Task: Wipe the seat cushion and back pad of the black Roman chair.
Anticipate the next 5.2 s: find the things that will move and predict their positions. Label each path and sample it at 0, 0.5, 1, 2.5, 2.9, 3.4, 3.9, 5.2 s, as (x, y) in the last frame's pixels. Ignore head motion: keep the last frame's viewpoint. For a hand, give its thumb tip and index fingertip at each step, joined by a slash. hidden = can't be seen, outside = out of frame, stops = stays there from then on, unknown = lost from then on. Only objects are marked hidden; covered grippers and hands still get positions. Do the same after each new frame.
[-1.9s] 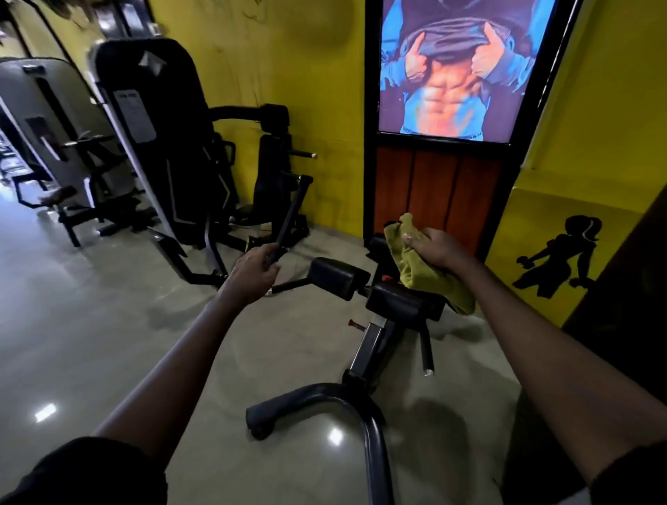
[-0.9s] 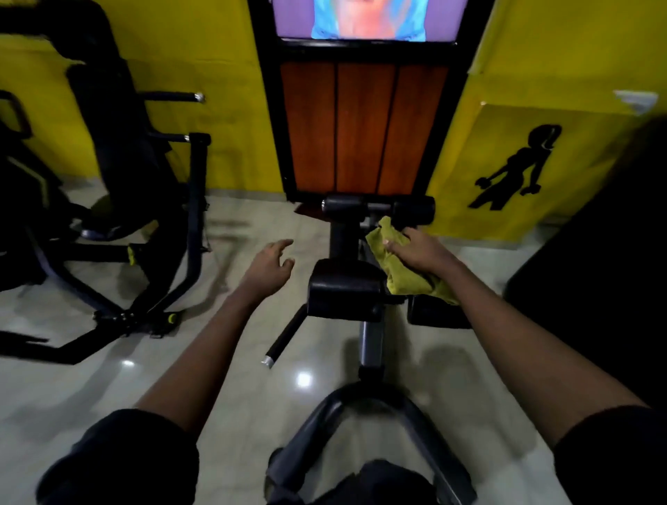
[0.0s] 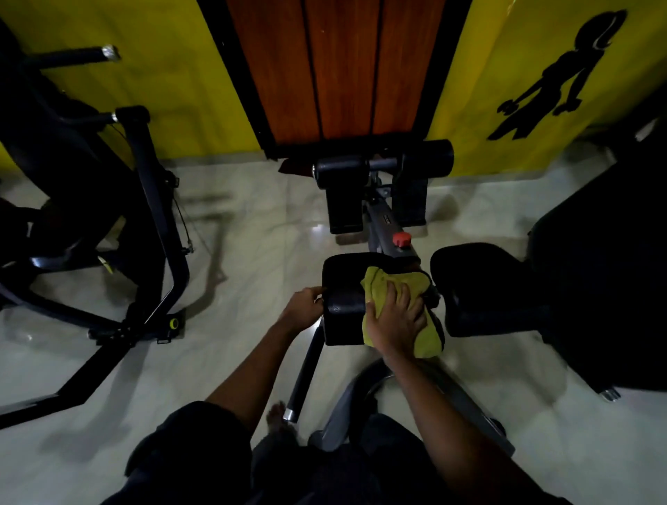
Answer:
yellow cleaning cloth: (399, 307) (387, 318) (334, 330) (349, 294) (342, 292) (339, 288) (337, 277) (398, 280)
left hand: (318, 301)/(328, 290) (307, 295)/(327, 288) (300, 297)/(327, 290) (312, 345)/(319, 325) (309, 346)/(318, 329) (309, 354)/(318, 332) (312, 332)/(320, 324) (340, 278)/(328, 268)
right hand: (368, 304)/(389, 288) (372, 313)/(394, 302) (327, 320)/(358, 327) (325, 304)/(330, 284) (323, 308)/(318, 299) (318, 296)/(319, 287) (315, 278)/(319, 269) (388, 264)/(405, 261)

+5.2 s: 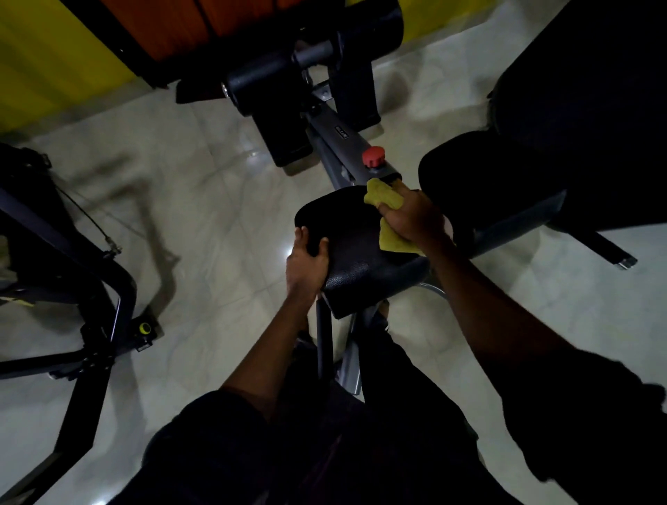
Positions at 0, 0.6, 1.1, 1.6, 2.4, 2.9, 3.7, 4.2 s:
yellow cleaning cloth: (393, 217) (417, 256) (344, 309) (342, 307) (514, 207) (504, 198) (489, 212) (544, 200)
left hand: (324, 240)/(303, 229) (339, 257)/(315, 230) (332, 254)/(324, 225) (330, 254)/(324, 225) (394, 230)/(388, 227) (427, 228)/(422, 225) (417, 222)/(401, 202) (422, 228)/(428, 202)
right hand: (377, 203)/(393, 190) (413, 240)/(442, 246) (370, 299)/(366, 292) (366, 286)/(363, 290) (485, 209)/(507, 180) (472, 204)/(481, 185) (461, 234)/(474, 201) (525, 199)/(550, 187)

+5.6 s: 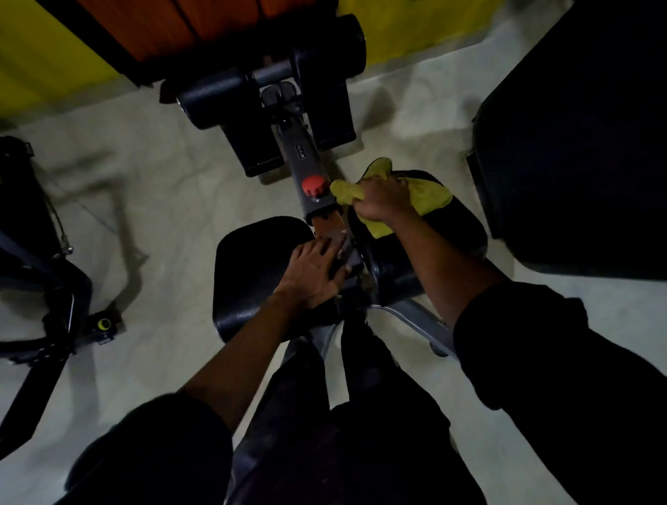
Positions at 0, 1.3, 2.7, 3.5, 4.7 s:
yellow cleaning cloth: (393, 197) (432, 189) (439, 271) (380, 282) (373, 241)
left hand: (347, 266)/(342, 233) (379, 246)/(361, 220) (349, 241)/(359, 221) (313, 225)/(316, 207) (300, 219)/(302, 227)
right hand: (355, 204)/(363, 194) (420, 172)/(443, 174) (448, 259)/(469, 275) (348, 273)/(390, 262) (331, 215)/(344, 208)

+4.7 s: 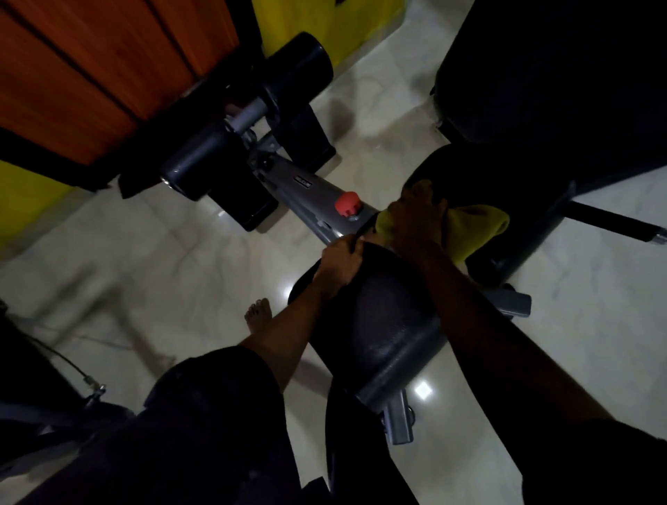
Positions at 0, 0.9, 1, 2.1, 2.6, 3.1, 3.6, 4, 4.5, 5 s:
yellow cleaning cloth: (448, 229) (217, 143) (214, 138) (182, 149) (184, 147) (184, 152) (189, 148) (198, 143) (192, 150) (199, 142)
left hand: (360, 241)/(360, 249) (154, 173)/(147, 166) (158, 172)/(153, 164) (161, 173)/(165, 169) (158, 169)/(160, 168) (156, 162)/(174, 177) (155, 157)/(174, 166) (160, 157)/(177, 164) (161, 158)/(179, 168) (158, 154)/(170, 153)
right hand: (392, 222)/(398, 211) (192, 121)/(212, 114) (186, 118)/(207, 110) (160, 162)/(163, 141) (166, 153)/(176, 136) (167, 163)/(176, 142) (174, 153)/(186, 133) (179, 155)/(194, 134) (175, 157)/(189, 137) (181, 152)/(196, 131)

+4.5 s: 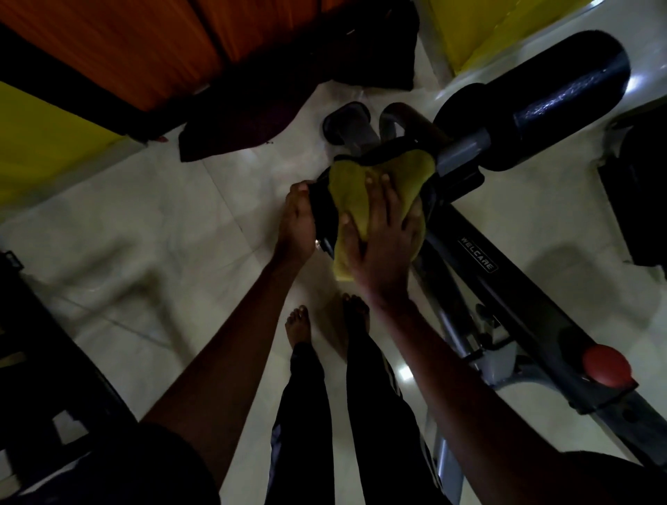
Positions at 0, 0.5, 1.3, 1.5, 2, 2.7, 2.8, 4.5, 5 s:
yellow cleaning cloth: (378, 207) (394, 197) (418, 186) (403, 208) (415, 205) (572, 121) (558, 115) (607, 80) (597, 90)
left hand: (308, 189)/(321, 199) (313, 191)/(322, 183) (320, 182)/(320, 177) (324, 188)/(324, 176) (347, 179)/(342, 167) (487, 119)/(478, 107) (502, 115)/(488, 107) (500, 83)/(487, 85) (500, 65)/(486, 78)
right hand: (349, 214)/(376, 182) (360, 205)/(392, 175) (395, 184)/(428, 163) (376, 209)/(408, 187) (412, 194)/(441, 189) (547, 118)/(577, 105) (529, 117)/(560, 92) (578, 77)/(607, 59) (581, 78)/(613, 65)

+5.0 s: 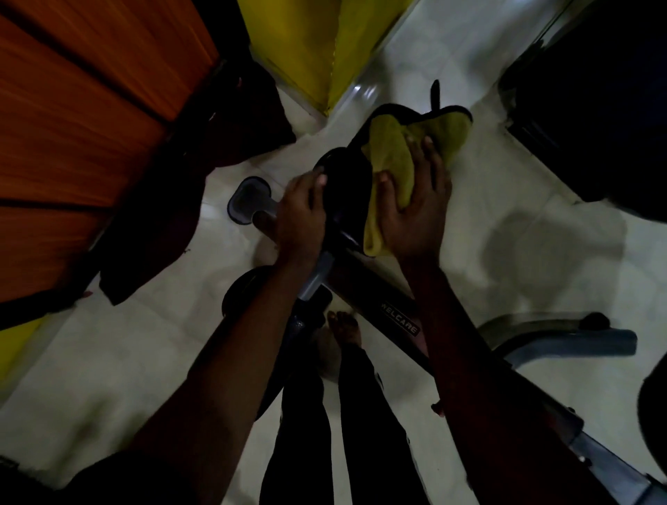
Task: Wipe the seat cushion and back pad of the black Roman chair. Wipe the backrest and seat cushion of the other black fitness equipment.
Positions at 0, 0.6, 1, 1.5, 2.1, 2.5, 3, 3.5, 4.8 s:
yellow cleaning cloth: (410, 172) (420, 160) (428, 184) (404, 170) (406, 223) (405, 216) (470, 169) hidden hidden
left hand: (313, 178)/(314, 180) (318, 181)/(319, 182) (328, 180)/(317, 165) (327, 174)/(318, 166) (354, 174)/(335, 157) (357, 174)/(336, 154) (195, 198)/(206, 174) unknown
right hand: (388, 170)/(415, 141) (399, 158)/(431, 137) (433, 168)/(449, 163) (385, 165)/(411, 135) (424, 196)/(417, 194) (425, 192)/(425, 192) (515, 65)/(471, 106) unknown

